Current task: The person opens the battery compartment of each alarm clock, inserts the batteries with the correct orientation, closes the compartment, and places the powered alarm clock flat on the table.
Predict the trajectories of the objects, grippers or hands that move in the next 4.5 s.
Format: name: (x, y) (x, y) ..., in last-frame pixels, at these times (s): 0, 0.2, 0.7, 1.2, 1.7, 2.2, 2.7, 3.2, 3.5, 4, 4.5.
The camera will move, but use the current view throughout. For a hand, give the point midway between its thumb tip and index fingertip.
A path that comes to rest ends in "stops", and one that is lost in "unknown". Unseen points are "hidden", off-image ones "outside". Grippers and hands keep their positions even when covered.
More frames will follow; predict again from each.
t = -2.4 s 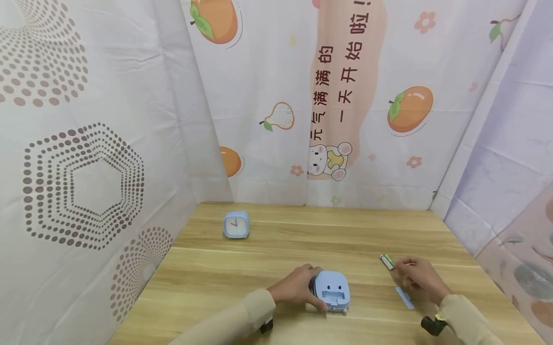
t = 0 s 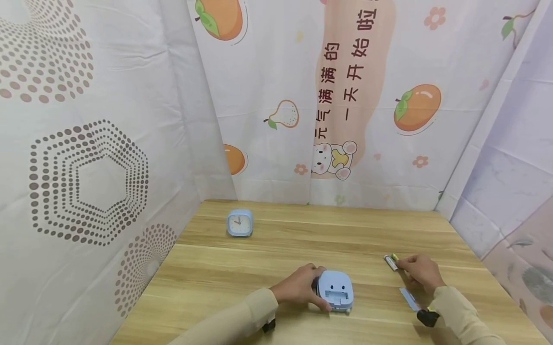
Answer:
green battery: (396, 259) (397, 256) (394, 249) (396, 247) (397, 247) (395, 245) (393, 248) (396, 252) (397, 254) (393, 255) (394, 257)
right hand: (402, 268) (402, 266) (398, 255) (398, 247) (398, 248) (397, 246) (394, 251) (395, 253) (400, 255) (398, 254) (397, 258)

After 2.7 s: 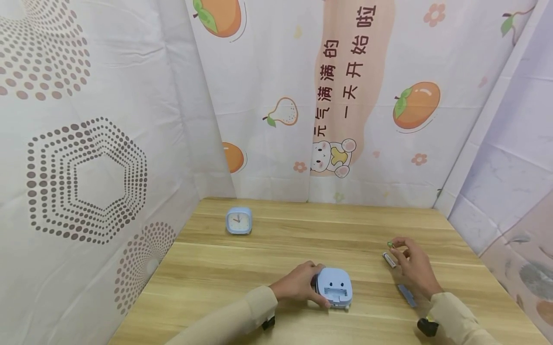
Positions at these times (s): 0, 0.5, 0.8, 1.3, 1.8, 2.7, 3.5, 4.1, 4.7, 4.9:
green battery: (391, 245) (395, 249) (396, 251) (392, 252) (393, 255) (388, 262) (383, 263) (379, 268) (375, 275) (373, 277)
right hand: (393, 249) (394, 250) (399, 252) (397, 252) (396, 256) (392, 261) (389, 264) (386, 270) (381, 277) (379, 279)

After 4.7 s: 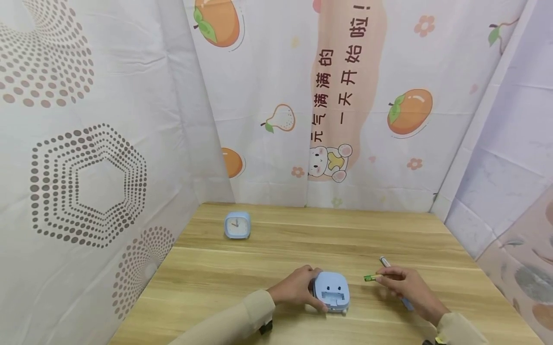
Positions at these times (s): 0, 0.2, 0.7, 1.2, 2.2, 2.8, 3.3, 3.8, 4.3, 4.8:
green battery: (372, 278) (370, 280) (363, 285) (356, 289) (347, 294) (339, 295) (335, 296) (333, 296) (331, 296) (328, 296)
right hand: (378, 280) (376, 282) (368, 286) (361, 291) (349, 297) (342, 300) (338, 298) (337, 299) (336, 299) (332, 300)

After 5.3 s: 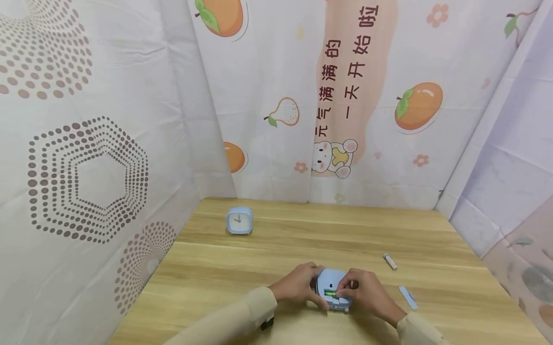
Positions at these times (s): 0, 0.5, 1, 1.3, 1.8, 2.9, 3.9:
right hand: (337, 297) (351, 291) (372, 289) (385, 291) (393, 289) (408, 298) (415, 294)

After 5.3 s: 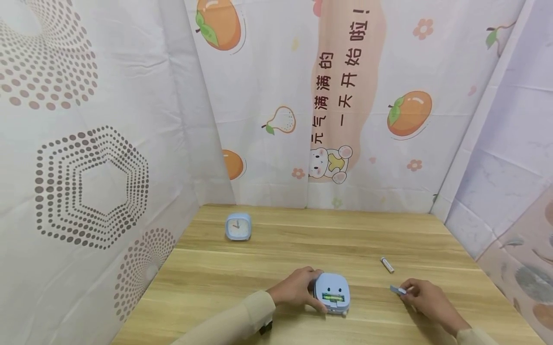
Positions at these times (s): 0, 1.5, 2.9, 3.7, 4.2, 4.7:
light blue battery cover: (398, 290) (391, 293) (386, 290) (388, 290) (387, 291) (383, 291)
right hand: (401, 298) (398, 302) (392, 300) (393, 298) (393, 297) (388, 298)

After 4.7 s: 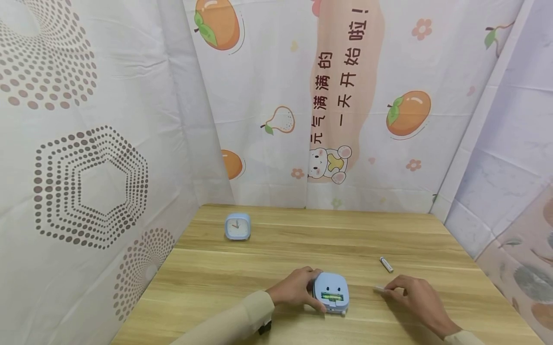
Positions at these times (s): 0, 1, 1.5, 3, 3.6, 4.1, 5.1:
light blue battery cover: (382, 290) (363, 289) (359, 290) (338, 301) (332, 302) stops
right hand: (387, 297) (366, 299) (363, 300) (344, 312) (336, 313) (333, 311) (331, 311)

